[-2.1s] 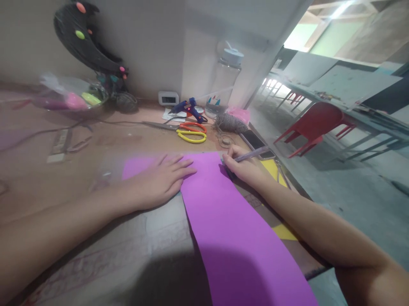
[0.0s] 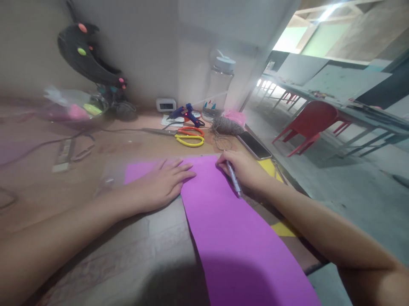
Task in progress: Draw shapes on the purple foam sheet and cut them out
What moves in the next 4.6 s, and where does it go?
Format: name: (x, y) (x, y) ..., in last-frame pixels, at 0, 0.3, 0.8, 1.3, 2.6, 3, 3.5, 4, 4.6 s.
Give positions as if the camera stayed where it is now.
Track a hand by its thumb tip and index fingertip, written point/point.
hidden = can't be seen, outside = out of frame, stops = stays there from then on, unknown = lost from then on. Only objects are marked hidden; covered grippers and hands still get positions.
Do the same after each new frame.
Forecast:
lavender mechanical pencil: (233, 177) (232, 176) (252, 162) (245, 156) (245, 157) (246, 159) (247, 160) (249, 165) (238, 175)
right hand: (223, 167)/(221, 170) (224, 164)/(221, 167) (222, 156)/(218, 164) (219, 155)/(228, 158) (220, 156)/(229, 159) (221, 162)/(231, 164) (221, 161)/(231, 164) (218, 163)/(228, 168) (206, 177)/(219, 177)

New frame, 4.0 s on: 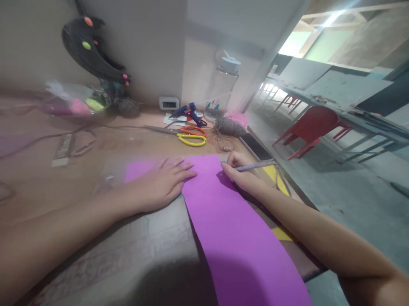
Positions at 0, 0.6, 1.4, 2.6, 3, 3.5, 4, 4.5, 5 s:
lavender mechanical pencil: (251, 167) (239, 177) (243, 172) (237, 176) (238, 175) (237, 177) (239, 176) stops
right hand: (219, 163)/(230, 169) (207, 177)/(220, 178) (211, 169)/(224, 172) (206, 180)/(218, 181) (210, 177)/(221, 179) (206, 181)/(218, 182) (210, 179)/(221, 181) stops

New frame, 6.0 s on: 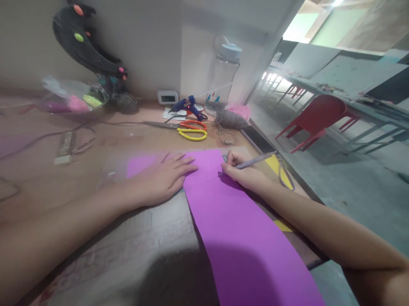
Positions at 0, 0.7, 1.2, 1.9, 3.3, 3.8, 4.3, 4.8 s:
lavender mechanical pencil: (251, 162) (256, 155) (237, 152) (241, 181) (268, 152) (255, 161) (243, 167) (243, 167)
small eraser: (228, 142) (228, 142) (226, 143) (222, 166) hidden hidden hidden hidden
right hand: (221, 165)/(231, 168) (230, 146)/(226, 149) (223, 146)/(226, 142) (223, 170)/(221, 172) (238, 139)/(228, 152) (221, 158)/(228, 168) (211, 171)/(223, 173) (211, 171)/(222, 173)

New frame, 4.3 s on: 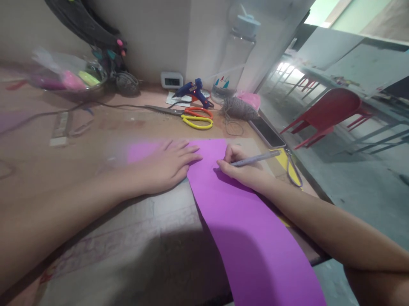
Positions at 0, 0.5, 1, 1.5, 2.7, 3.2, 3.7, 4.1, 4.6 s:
lavender mechanical pencil: (252, 159) (252, 159) (253, 159) (254, 159) (261, 154) (261, 150) (261, 154) (249, 159) (240, 165)
right hand: (217, 162)/(230, 165) (217, 162)/(229, 165) (219, 160)/(232, 164) (220, 160)/(233, 163) (228, 154)/(240, 158) (231, 149)/(241, 154) (239, 138)/(236, 142) (229, 151)/(229, 148) (230, 150)/(226, 151)

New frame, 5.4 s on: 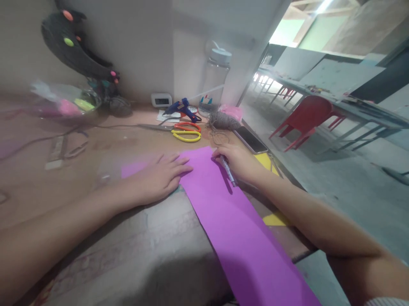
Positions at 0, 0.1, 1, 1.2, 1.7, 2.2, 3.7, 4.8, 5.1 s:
lavender mechanical pencil: (228, 171) (231, 175) (230, 168) (234, 157) (247, 153) (243, 154) (242, 153) (240, 148) (242, 147)
left hand: (181, 177)/(192, 170) (181, 177)/(193, 171) (181, 178)/(192, 173) (189, 181)/(190, 176) (198, 165)/(198, 162) (198, 165)/(199, 161) (204, 177)/(202, 167) stops
right hand: (217, 159)/(212, 160) (215, 162)/(211, 163) (218, 158)/(215, 160) (223, 150)/(223, 148) (216, 156)/(222, 158) (215, 161)/(226, 163) (216, 155)/(228, 160) (217, 148)/(226, 156) (217, 149)/(226, 157)

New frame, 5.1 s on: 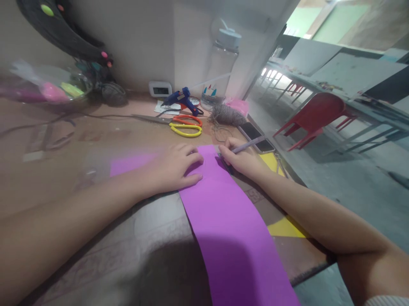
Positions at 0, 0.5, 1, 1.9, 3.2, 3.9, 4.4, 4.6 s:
purple foam sheet: (222, 215) (222, 215) (222, 215) (222, 215) (210, 204) (206, 197) (211, 197) (209, 198)
lavender mechanical pencil: (246, 145) (246, 146) (246, 146) (246, 148) (244, 151) (253, 160) (247, 161) (247, 163)
left hand: (201, 176)/(200, 165) (202, 176)/(201, 165) (201, 176)/(200, 165) (201, 176)/(200, 165) (171, 115)/(178, 112) (169, 107)/(177, 98) (155, 105)/(158, 109) (151, 105)/(153, 112)
right hand: (218, 146)/(228, 155) (219, 147)/(228, 156) (220, 146)/(229, 155) (219, 151)/(228, 159) (223, 143)/(223, 142) (223, 152)/(217, 157) (218, 157)/(214, 161) (217, 156)/(213, 161)

